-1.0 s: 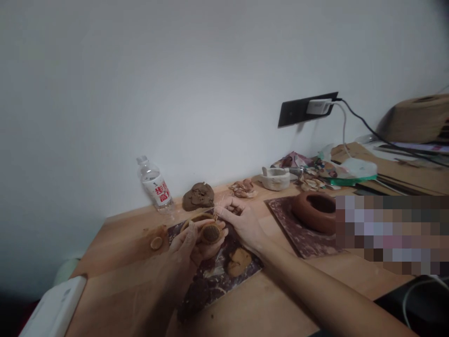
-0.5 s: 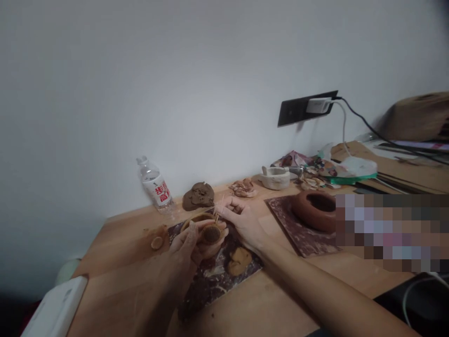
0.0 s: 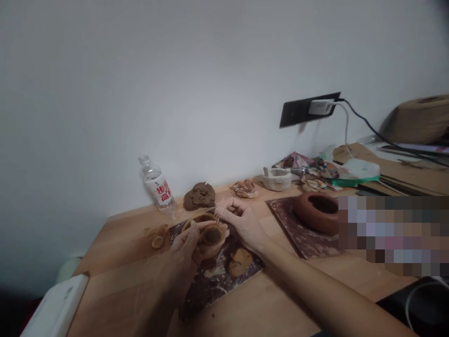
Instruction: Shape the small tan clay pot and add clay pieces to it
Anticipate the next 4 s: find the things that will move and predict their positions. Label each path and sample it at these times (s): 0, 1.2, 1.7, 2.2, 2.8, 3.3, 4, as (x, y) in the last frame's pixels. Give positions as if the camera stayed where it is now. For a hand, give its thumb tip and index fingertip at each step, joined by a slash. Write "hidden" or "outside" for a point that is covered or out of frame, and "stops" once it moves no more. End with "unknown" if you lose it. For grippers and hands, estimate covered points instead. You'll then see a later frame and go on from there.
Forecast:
small round clay sunflower piece: (213, 235) (212, 237) (213, 238) (212, 238) (211, 238) (202, 232) (200, 231)

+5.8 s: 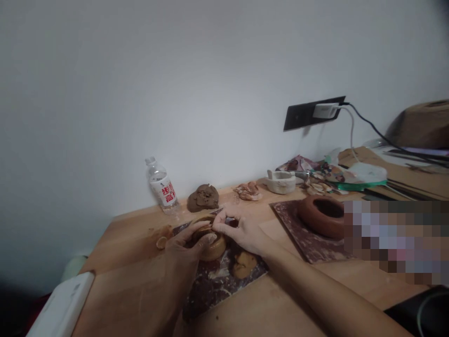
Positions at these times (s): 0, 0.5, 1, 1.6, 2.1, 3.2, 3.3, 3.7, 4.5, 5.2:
small round clay sunflower piece: (204, 231) (204, 231) (205, 230) (203, 229) (203, 230) (204, 231) (204, 230) (204, 231) (215, 238) (218, 239)
thin clay sculpting tool: (213, 225) (213, 225) (213, 224) (212, 224) (212, 224) (212, 224) (213, 223) (219, 212) (218, 218) (219, 218)
left hand: (214, 234)/(210, 222) (214, 235)/(210, 222) (214, 234)/(211, 222) (213, 233)/(208, 218) (214, 234)/(208, 219) (215, 236)/(211, 222) (215, 234)/(211, 220) (216, 236)/(216, 223) (227, 249)/(225, 230) (228, 251)/(226, 230)
right hand: (214, 225)/(217, 231) (214, 224)/(218, 231) (214, 223)/(217, 230) (214, 222)/(218, 230) (214, 222)/(218, 231) (214, 221)/(217, 231) (214, 220)/(218, 229) (222, 207)/(230, 220) (218, 213)/(223, 220) (219, 212)/(224, 220)

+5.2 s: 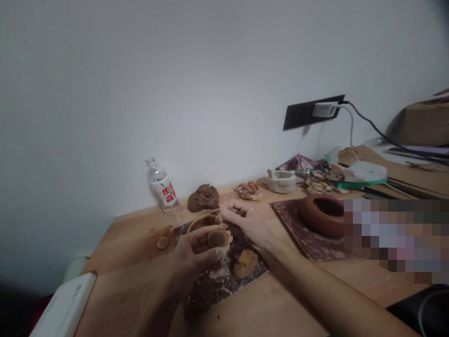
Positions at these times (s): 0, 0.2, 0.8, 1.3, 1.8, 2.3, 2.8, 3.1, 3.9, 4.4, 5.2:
small round clay sunflower piece: (218, 239) (219, 240) (219, 240) (219, 240) (219, 241) (220, 242) (221, 243) (221, 243) (221, 244) (223, 244) (212, 226)
thin clay sculpting tool: (220, 218) (219, 222) (219, 223) (218, 223) (218, 223) (218, 224) (218, 223) (218, 224) (218, 223) (218, 227) (226, 207)
left hand: (228, 250)/(227, 230) (229, 252)/(228, 232) (229, 252)/(229, 231) (229, 253)/(228, 232) (231, 255)/(230, 235) (231, 255)/(231, 236) (232, 256)/(232, 237) (232, 257)/(232, 238) (233, 258)/(233, 239) (230, 251)/(234, 241) (189, 220)/(214, 215)
right hand: (220, 212)/(225, 220) (218, 215)/(223, 222) (218, 215)/(223, 222) (218, 214)/(224, 222) (216, 217)/(220, 224) (216, 217)/(221, 224) (215, 218)/(221, 224) (215, 217)/(221, 225) (215, 219)/(221, 226) (217, 217)/(222, 223) (232, 200)/(232, 202)

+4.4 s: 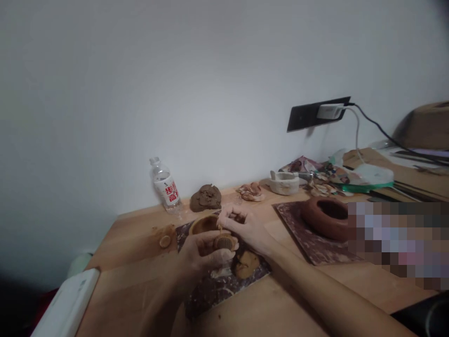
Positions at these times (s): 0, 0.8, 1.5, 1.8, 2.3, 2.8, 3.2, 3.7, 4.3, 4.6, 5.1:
small round clay sunflower piece: (225, 243) (215, 226) (206, 221) (204, 220) (201, 219) (201, 219) (205, 220) (204, 221) (198, 220) (200, 223) (200, 225)
thin clay sculpting tool: (221, 227) (228, 207) (226, 210) (222, 210) (221, 209) (221, 214) (220, 214) (216, 214) (217, 210) (214, 222) (214, 223)
left hand: (232, 251)/(236, 240) (192, 219)/(216, 214) (196, 216)/(210, 214) (193, 217)/(207, 211) (194, 216)/(203, 209) (193, 216)/(201, 209) (203, 219)/(204, 208) (214, 228)/(205, 209) (204, 222)/(198, 211) (207, 226)/(204, 219) (210, 226)/(204, 218)
right hand: (220, 217)/(225, 222) (234, 200)/(235, 202) (230, 206)/(232, 209) (227, 211)/(231, 214) (226, 212)/(222, 207) (223, 214)/(225, 223) (221, 214)/(225, 217) (218, 214)/(215, 217) (227, 212)/(219, 211) (217, 224)/(214, 224) (217, 227)/(217, 227)

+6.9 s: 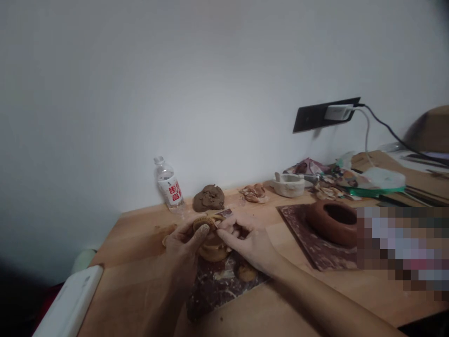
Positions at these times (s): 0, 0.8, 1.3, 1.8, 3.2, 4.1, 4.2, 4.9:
small round clay sunflower piece: (204, 226) (206, 226) (207, 227) (208, 228) (208, 228) (213, 234) stops
left hand: (213, 226)/(209, 218) (215, 227)/(212, 219) (214, 227)/(212, 220) (218, 229)/(215, 224) (213, 229)/(216, 223) (219, 236)/(220, 229) (217, 236)/(221, 229) (218, 240)/(222, 233)
right hand: (218, 231)/(220, 234) (222, 229)/(222, 234) (222, 229)/(222, 235) (224, 224)/(225, 231) (227, 219)/(222, 226) (229, 225)/(224, 233) (229, 227)/(224, 233) (230, 231)/(224, 237)

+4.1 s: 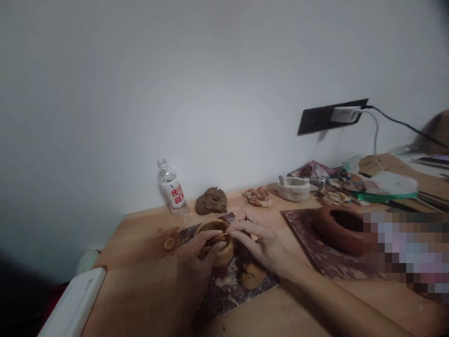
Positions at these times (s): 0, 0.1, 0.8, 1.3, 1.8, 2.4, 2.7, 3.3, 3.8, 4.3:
small round clay sunflower piece: (216, 240) (216, 239) (217, 242) (209, 233) (209, 246) (213, 250) (213, 251) (211, 246) stops
thin clay sculpting tool: (226, 233) (226, 233) (226, 236) (230, 231) (229, 247) (227, 251) stops
left hand: (221, 242)/(223, 235) (220, 242)/(224, 235) (221, 246)/(225, 239) (202, 228)/(209, 227) (215, 238)/(215, 236) (223, 246)/(220, 243) (225, 249)/(221, 245) (216, 238)/(219, 240) (221, 243)/(218, 239) (219, 239)/(219, 242)
right hand: (232, 231)/(227, 239) (232, 233)/(227, 239) (233, 238)/(227, 243) (235, 232)/(232, 238) (234, 248)/(232, 253) (231, 249)/(229, 255) (231, 250)/(230, 258) (231, 251)/(228, 254) stops

